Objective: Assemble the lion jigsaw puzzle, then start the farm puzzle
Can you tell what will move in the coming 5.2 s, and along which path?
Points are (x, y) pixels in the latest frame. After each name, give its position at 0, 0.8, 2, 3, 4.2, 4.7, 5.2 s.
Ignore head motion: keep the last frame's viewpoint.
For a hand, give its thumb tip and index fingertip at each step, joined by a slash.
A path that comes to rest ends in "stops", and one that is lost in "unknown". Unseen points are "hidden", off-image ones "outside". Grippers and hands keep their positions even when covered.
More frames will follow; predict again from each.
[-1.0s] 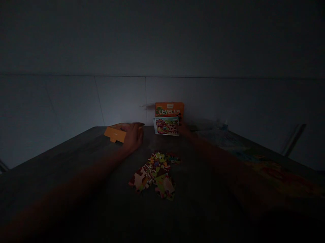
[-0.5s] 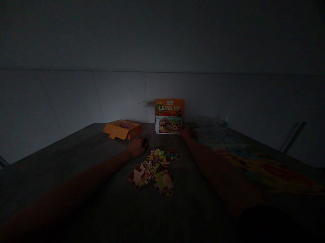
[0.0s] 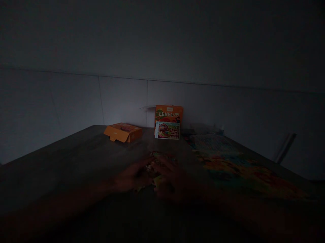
cow head puzzle piece: hidden hidden hidden (168, 181) (156, 206) stops
pile of loose puzzle pieces: (155, 171) (152, 168) (153, 163) (155, 164) (153, 164) (150, 164) (146, 163)
left hand: (152, 180)/(158, 159) (148, 174)/(152, 160) (147, 178)/(151, 159) (148, 164)/(150, 164) (142, 164)/(138, 151) (143, 172)/(148, 158) (138, 157)/(136, 150)
right hand: (157, 193)/(152, 163) (163, 175)/(154, 162) (163, 169)/(159, 163) (169, 158)/(163, 159) (158, 178)/(160, 158) (164, 171)/(159, 158) (153, 171)/(154, 159)

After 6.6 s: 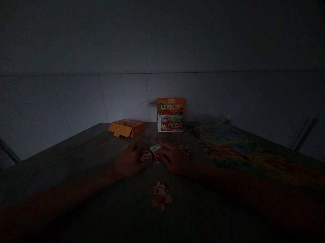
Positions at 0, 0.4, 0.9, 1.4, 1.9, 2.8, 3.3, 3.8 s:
left hand: (151, 160)/(147, 154) (151, 162)/(145, 153) (151, 148)/(147, 145) (146, 148)/(148, 142) (159, 155)/(164, 151) unknown
right hand: (162, 156)/(157, 153) (159, 159)/(156, 154) (159, 160)/(158, 157) (160, 155)/(166, 148) (161, 157)/(165, 148) (158, 163)/(164, 155) (163, 152)/(164, 150) (167, 148)/(167, 146)

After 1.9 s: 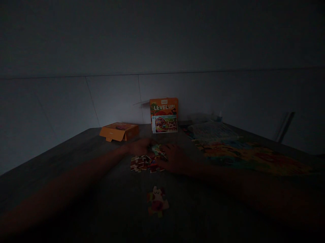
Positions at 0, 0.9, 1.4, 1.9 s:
pile of loose puzzle pieces: (149, 160) (145, 154) (146, 155) (152, 156)
right hand: (156, 160)/(160, 150) (154, 166)/(160, 157) (158, 154)/(159, 152) (162, 149)/(162, 148)

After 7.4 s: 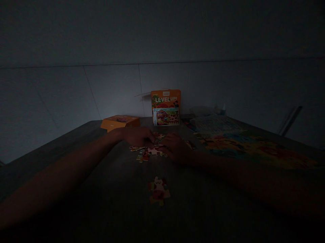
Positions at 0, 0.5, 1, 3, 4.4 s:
cow head puzzle piece: (159, 190) (159, 190) (159, 190) (159, 190) (143, 161)
cow body puzzle piece: (154, 151) (154, 151) (154, 151) (165, 139) (161, 159)
left hand: (153, 148)/(150, 152) (132, 151)/(137, 142) (136, 153)/(132, 148) unknown
right hand: (159, 149)/(159, 148) (161, 146)/(159, 144) (160, 145)/(159, 144) (162, 144)/(159, 138) (167, 157)/(162, 154)

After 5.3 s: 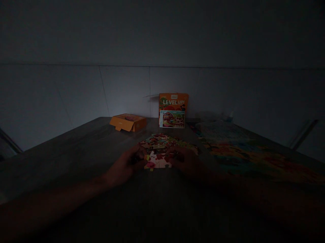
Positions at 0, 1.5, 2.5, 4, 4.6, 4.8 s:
cow head puzzle piece: (151, 160) (151, 162) (150, 169) (152, 174) stops
cow body puzzle piece: (163, 161) (163, 161) (162, 170) (162, 175) stops
left hand: (146, 161)/(143, 160) (146, 163)/(143, 160) (145, 168)/(145, 167) (147, 186)/(158, 190) (143, 178)/(152, 182) (146, 178)/(154, 177)
right hand: (169, 159)/(166, 156) (171, 159)/(165, 157) (168, 166)/(163, 164) (167, 181)/(159, 178) (168, 180)/(164, 178) (168, 182)/(163, 176)

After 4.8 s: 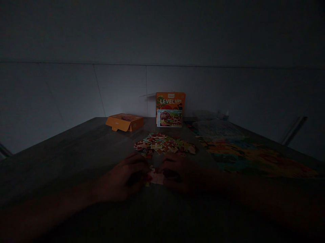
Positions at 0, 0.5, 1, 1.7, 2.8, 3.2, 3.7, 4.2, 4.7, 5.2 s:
cow head puzzle piece: (151, 175) (147, 187) stops
cow body puzzle piece: (160, 178) (166, 186) stops
left hand: (144, 179)/(151, 178) (146, 182)/(150, 176) (157, 152)/(153, 142) (161, 146)/(163, 141) (154, 134)/(157, 132) (150, 137)/(150, 133) (156, 145)/(166, 139) (144, 128)/(146, 134) (155, 139)/(160, 132) (160, 149)/(163, 140)
right hand: (166, 182)/(161, 176) (167, 173)/(163, 165) (162, 151)/(163, 139) (169, 142)/(168, 136) (168, 139)/(166, 135) (167, 146)/(164, 139) (166, 148)/(163, 132) (165, 149)/(165, 135) (165, 150)/(163, 138) (165, 148)/(162, 134)

